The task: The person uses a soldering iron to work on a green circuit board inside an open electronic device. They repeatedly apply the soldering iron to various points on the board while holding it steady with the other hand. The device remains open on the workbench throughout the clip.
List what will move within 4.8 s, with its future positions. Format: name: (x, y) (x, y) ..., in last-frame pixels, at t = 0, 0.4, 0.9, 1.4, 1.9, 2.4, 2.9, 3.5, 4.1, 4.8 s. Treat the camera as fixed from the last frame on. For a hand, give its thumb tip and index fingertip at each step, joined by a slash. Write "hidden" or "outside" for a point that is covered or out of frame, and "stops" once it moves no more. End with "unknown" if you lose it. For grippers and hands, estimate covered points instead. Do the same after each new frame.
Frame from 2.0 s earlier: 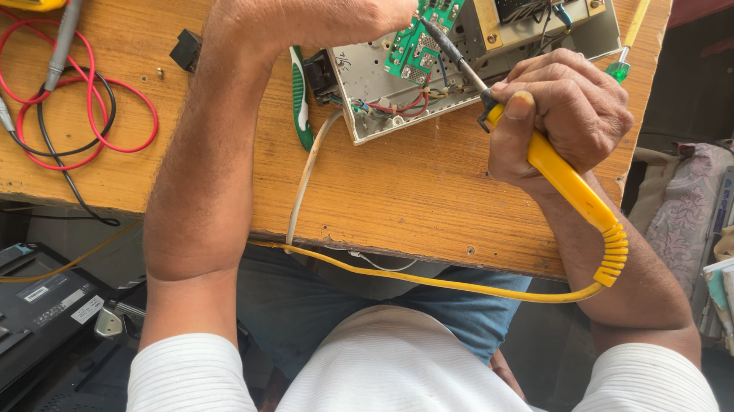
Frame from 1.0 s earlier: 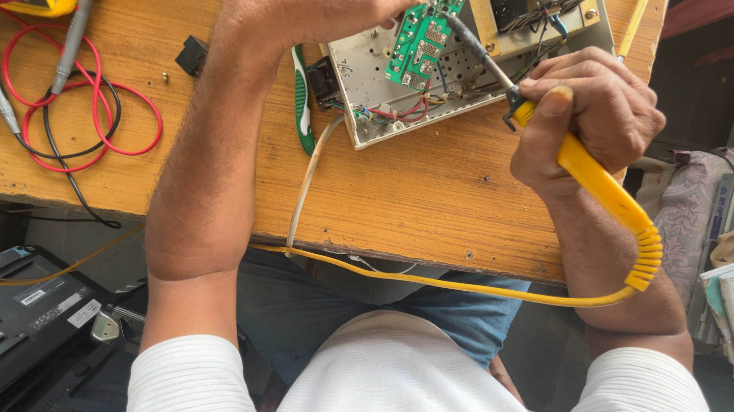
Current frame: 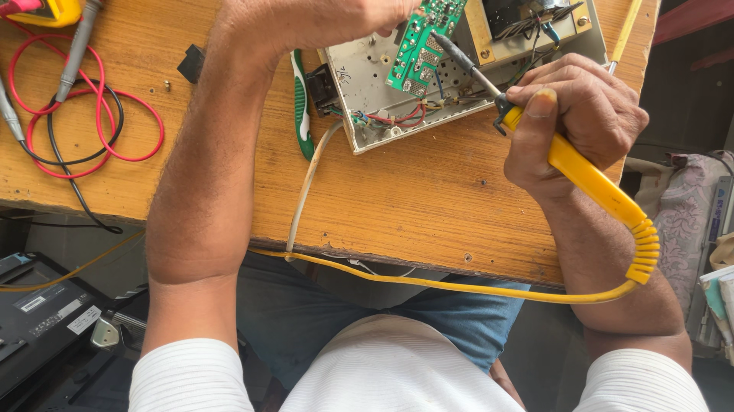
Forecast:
yellow soldering iron: (561, 154) (562, 153) (550, 150) (541, 152) (531, 152) (537, 157) (563, 150) (585, 149) (563, 150) (561, 151)
left hand: (407, 4)/(390, 11) (404, 18)/(380, 34) (401, 21)/(378, 34) (405, 22)/(382, 30) (401, 26)/(373, 39) (398, 28)/(366, 51) (398, 26)/(370, 52) (396, 26)/(366, 51) stops
right hand: (534, 85)/(531, 103) (538, 85)/(530, 103) (521, 81)/(519, 100) (509, 82)/(511, 100) (500, 84)/(513, 111) (507, 90)/(514, 113) (533, 83)/(532, 101) (559, 74)/(544, 88) (529, 85)/(522, 105) (527, 86)/(520, 106)

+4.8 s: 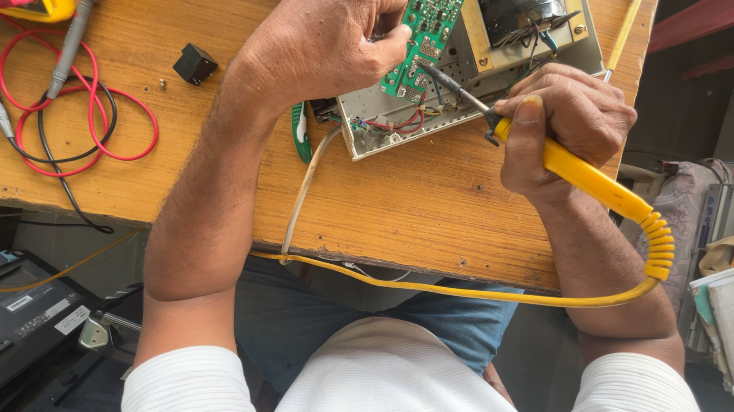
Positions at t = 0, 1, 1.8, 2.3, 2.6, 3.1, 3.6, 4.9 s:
yellow soldering iron: (556, 159) (552, 164) (555, 154) (550, 155) (544, 156) (546, 157) (529, 162) (516, 157)
left hand: (396, 28)/(363, 53) (399, 31)/(366, 51) (418, 39)/(391, 48) (416, 37)/(393, 51) (415, 38)/(393, 52) (413, 38)/(391, 51) (417, 44)/(386, 53) (408, 52)/(390, 54)
right hand: (524, 94)/(517, 113) (516, 106)/(508, 121) (526, 85)/(524, 107) (522, 90)/(520, 108) (510, 93)/(518, 114) (517, 91)/(520, 112) (506, 96)/(512, 120) (480, 104)/(494, 111)

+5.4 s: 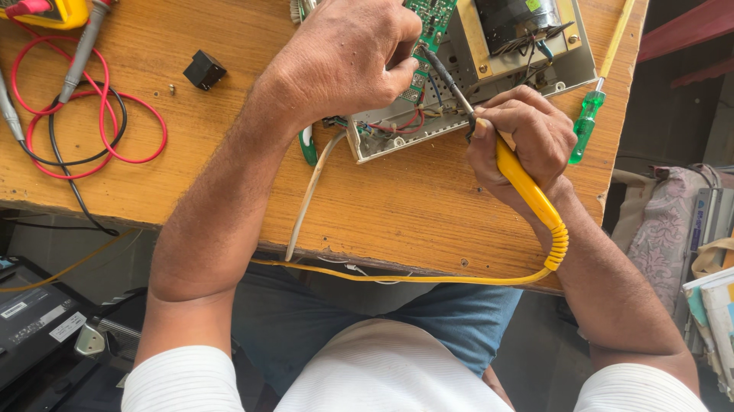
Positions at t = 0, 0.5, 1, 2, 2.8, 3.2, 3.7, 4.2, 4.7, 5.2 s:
yellow soldering iron: (508, 162) (499, 165) (523, 162) (521, 167) (521, 167) (521, 167) (524, 169) (554, 148) (533, 159) (524, 162)
left hand: (411, 63)/(392, 64) (410, 64)/(390, 63) (410, 54)/(394, 59) (413, 45)/(399, 50) (418, 52)/(406, 54) (420, 52)/(405, 51) (420, 31)/(408, 51) (421, 33)/(402, 50) (419, 37)/(401, 55) (416, 37)/(400, 55)
right hand: (474, 112)/(488, 121) (472, 111)/(476, 119) (490, 111)/(505, 114) (489, 114)/(506, 124) (489, 115)/(508, 125) (487, 117)/(505, 124) (491, 115)/(508, 125) (518, 98)/(530, 108) (498, 107)/(517, 116) (492, 111)/(509, 114)

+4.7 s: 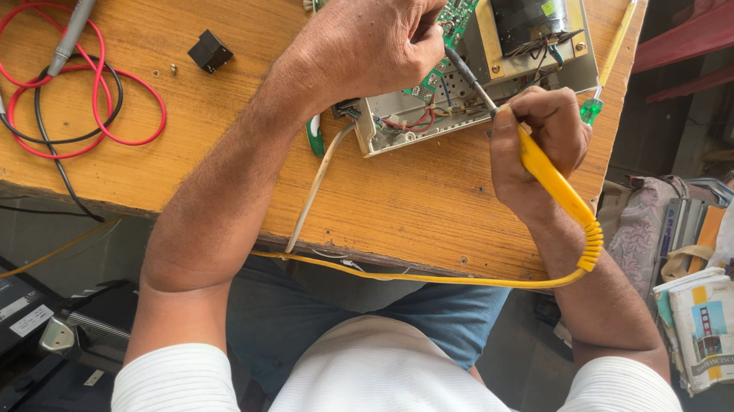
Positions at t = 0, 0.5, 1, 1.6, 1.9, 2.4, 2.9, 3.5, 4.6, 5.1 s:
yellow soldering iron: (534, 159) (526, 162) (523, 165) (519, 166) (519, 166) (514, 167) stops
right hand: (503, 107)/(521, 117) (497, 111)/(514, 114) (496, 114)/(510, 115) (488, 116)/(507, 122) (488, 117)/(506, 123) (484, 119)/(503, 126) (485, 120)/(505, 126) (478, 120)/(496, 126) (484, 119)/(500, 124) (486, 120)/(501, 125)

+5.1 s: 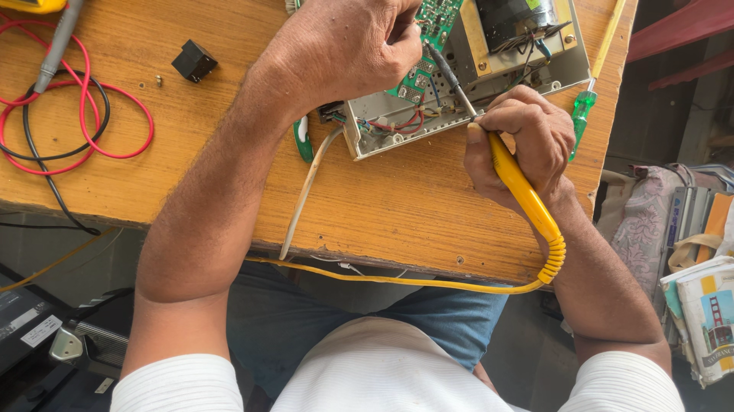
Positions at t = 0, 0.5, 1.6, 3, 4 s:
yellow soldering iron: (506, 167) (540, 153) (541, 150) (527, 158) (527, 153)
right hand: (476, 118)/(491, 122) (497, 98)/(516, 108) (498, 102)/(517, 107) (488, 108)/(508, 112) (491, 105)/(509, 107)

